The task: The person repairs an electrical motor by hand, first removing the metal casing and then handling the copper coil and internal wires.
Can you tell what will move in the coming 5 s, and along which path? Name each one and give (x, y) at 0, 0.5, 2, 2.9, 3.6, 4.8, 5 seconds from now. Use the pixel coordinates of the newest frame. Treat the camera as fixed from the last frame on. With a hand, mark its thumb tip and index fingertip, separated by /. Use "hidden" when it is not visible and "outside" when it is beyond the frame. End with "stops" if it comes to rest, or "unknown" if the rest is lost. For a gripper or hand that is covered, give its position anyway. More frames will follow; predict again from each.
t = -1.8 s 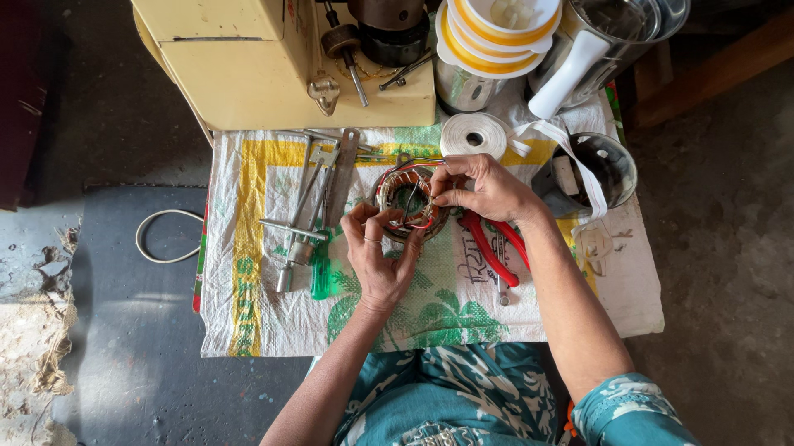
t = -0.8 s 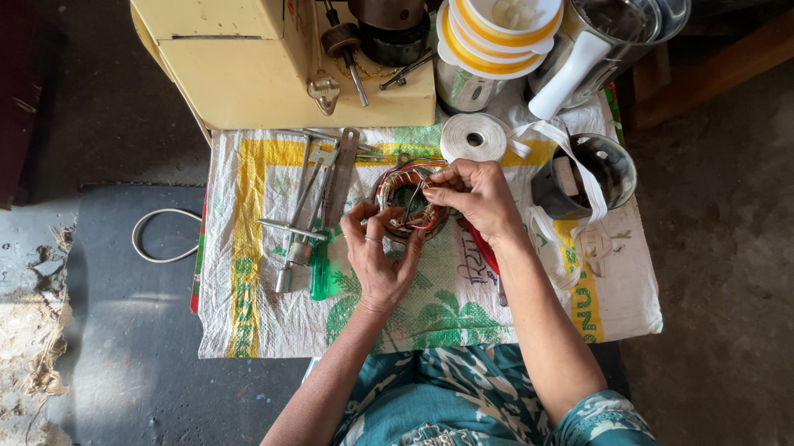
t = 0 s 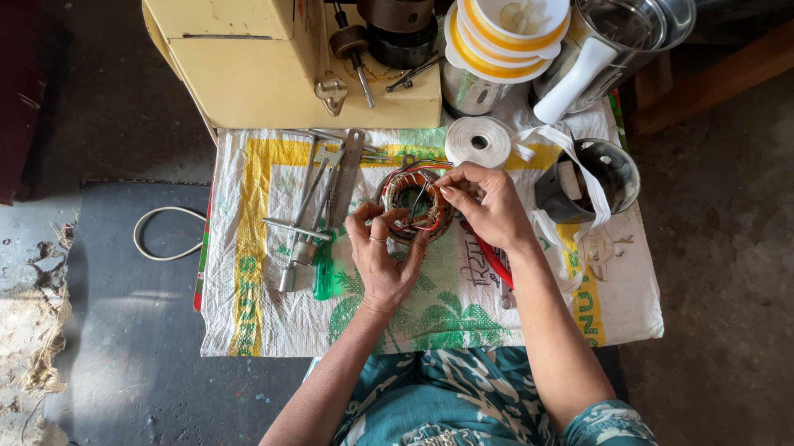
left hand: (424, 231)/(399, 212) (424, 233)/(398, 212) (424, 233)/(399, 212) (446, 226)/(396, 177) (433, 225)/(394, 174) (440, 224)/(397, 172) (441, 222)/(396, 172)

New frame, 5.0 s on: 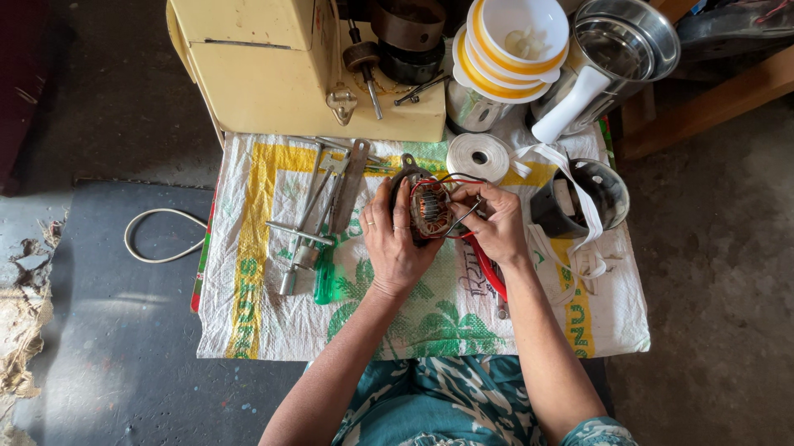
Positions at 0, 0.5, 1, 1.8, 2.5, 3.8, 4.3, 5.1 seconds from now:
right hand: (454, 208)/(454, 197) (447, 208)/(451, 201) (448, 205)/(448, 196) (450, 195)/(444, 196) (437, 211)/(439, 202) (439, 215)/(439, 205) (437, 218)/(445, 206) (443, 213)/(439, 196)

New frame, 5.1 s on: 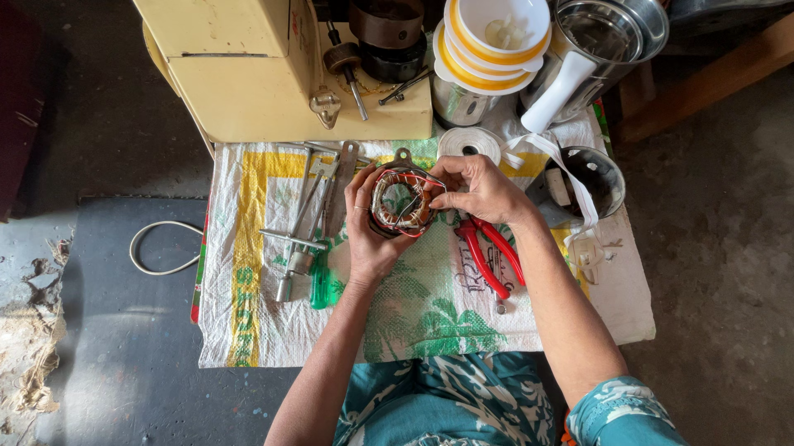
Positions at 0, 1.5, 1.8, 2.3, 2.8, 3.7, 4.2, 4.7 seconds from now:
left hand: (424, 226)/(384, 170) (425, 225)/(382, 168) (424, 227)/(381, 168) (425, 225)/(382, 168) (425, 225)/(381, 168) (424, 225)/(381, 166) (423, 222)/(377, 164) (427, 228)/(361, 164)
right hand: (432, 208)/(428, 191) (419, 195)/(423, 185) (423, 187)/(429, 182) (427, 197)/(422, 186) (426, 192)/(424, 184) (428, 191)/(428, 181) (421, 184)/(426, 179) (440, 183)/(439, 170)

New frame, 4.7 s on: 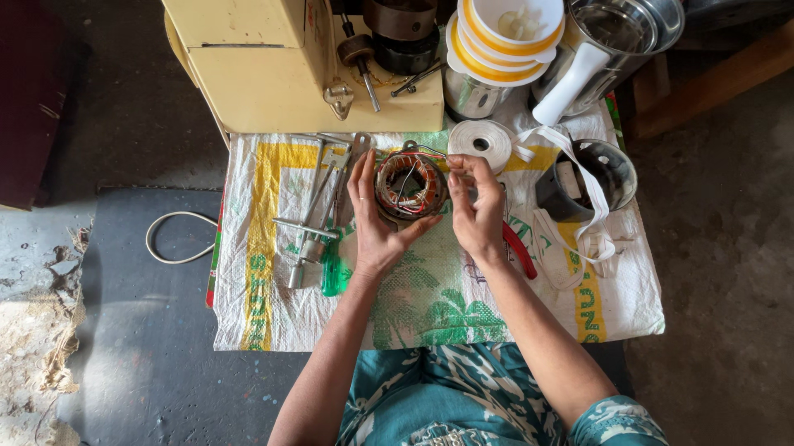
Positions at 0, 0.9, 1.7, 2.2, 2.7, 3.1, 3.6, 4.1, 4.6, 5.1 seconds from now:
left hand: (437, 220)/(372, 156) (384, 212)/(378, 199) (388, 214)/(385, 209) (387, 217)/(383, 211) (366, 226)/(372, 209) (381, 184)/(372, 177) (395, 177)/(387, 160) (393, 170)/(386, 158) (370, 219)/(356, 172) (442, 220)/(356, 151)
right hand: (450, 175)/(449, 163) (417, 212)/(411, 190) (416, 209)/(407, 193) (414, 211)/(404, 193) (431, 194)/(431, 185) (412, 175)/(422, 154) (415, 173)/(414, 156) (412, 170)/(415, 159) (446, 178)/(438, 163) (467, 160)/(449, 152)

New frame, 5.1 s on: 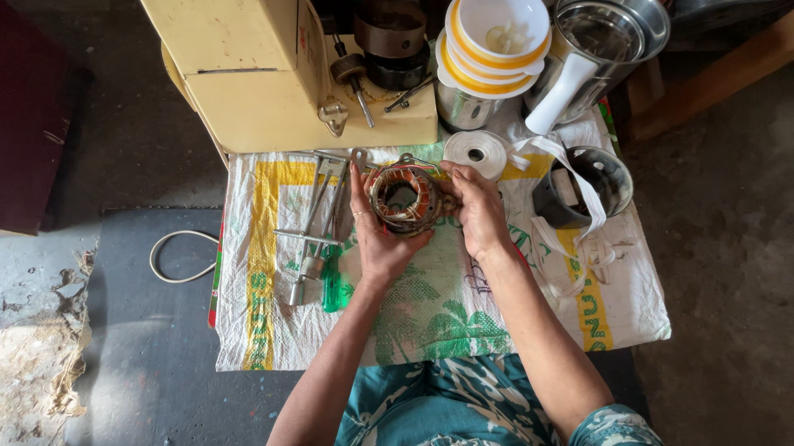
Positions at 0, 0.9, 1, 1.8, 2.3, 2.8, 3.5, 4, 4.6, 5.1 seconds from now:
motor stator with copper coils and lead wires: (404, 197) (406, 194) (406, 194) (415, 199) (429, 201) (424, 204) (418, 208) (421, 213) (426, 207) (418, 208)
left hand: (435, 231)/(349, 167) (423, 235)/(353, 163) (423, 235)/(354, 162) (417, 241)/(359, 159) (421, 252)/(378, 161) (434, 248)/(410, 186) (424, 258)/(378, 165) (418, 268)/(379, 164) (408, 259)/(406, 177) (433, 253)/(380, 166)
right hand: (457, 171)/(441, 164) (437, 209)/(451, 165) (434, 213)/(448, 168) (416, 234)/(456, 161) (417, 243)/(461, 164) (406, 239)/(476, 181) (420, 258)/(462, 171) (420, 258)/(449, 165) (411, 252)/(465, 175) (414, 256)/(462, 182)

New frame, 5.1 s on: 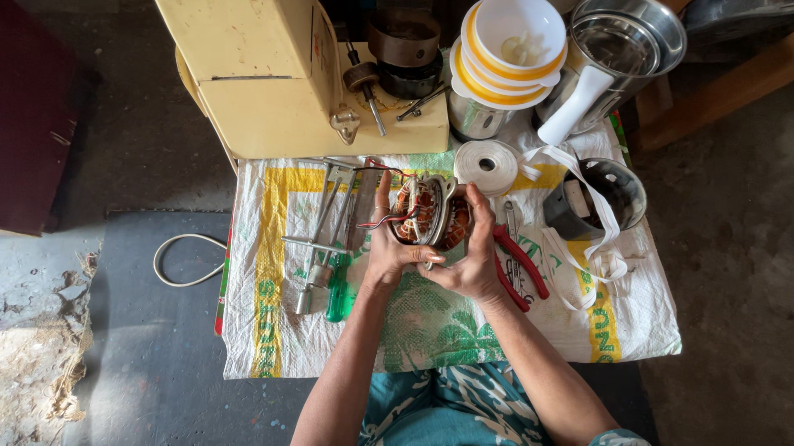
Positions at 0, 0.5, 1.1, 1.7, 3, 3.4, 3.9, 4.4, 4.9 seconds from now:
left hand: (443, 259)/(389, 169) (451, 240)/(380, 176) (455, 240)/(383, 175) (456, 239)/(383, 175) (452, 241)/(386, 177) stops
right hand: (423, 261)/(474, 187) (427, 265)/(467, 206) (432, 245)/(466, 209) (429, 243)/(459, 210) (427, 239)/(456, 210) (428, 239)/(456, 210) (428, 241)/(454, 212) stops

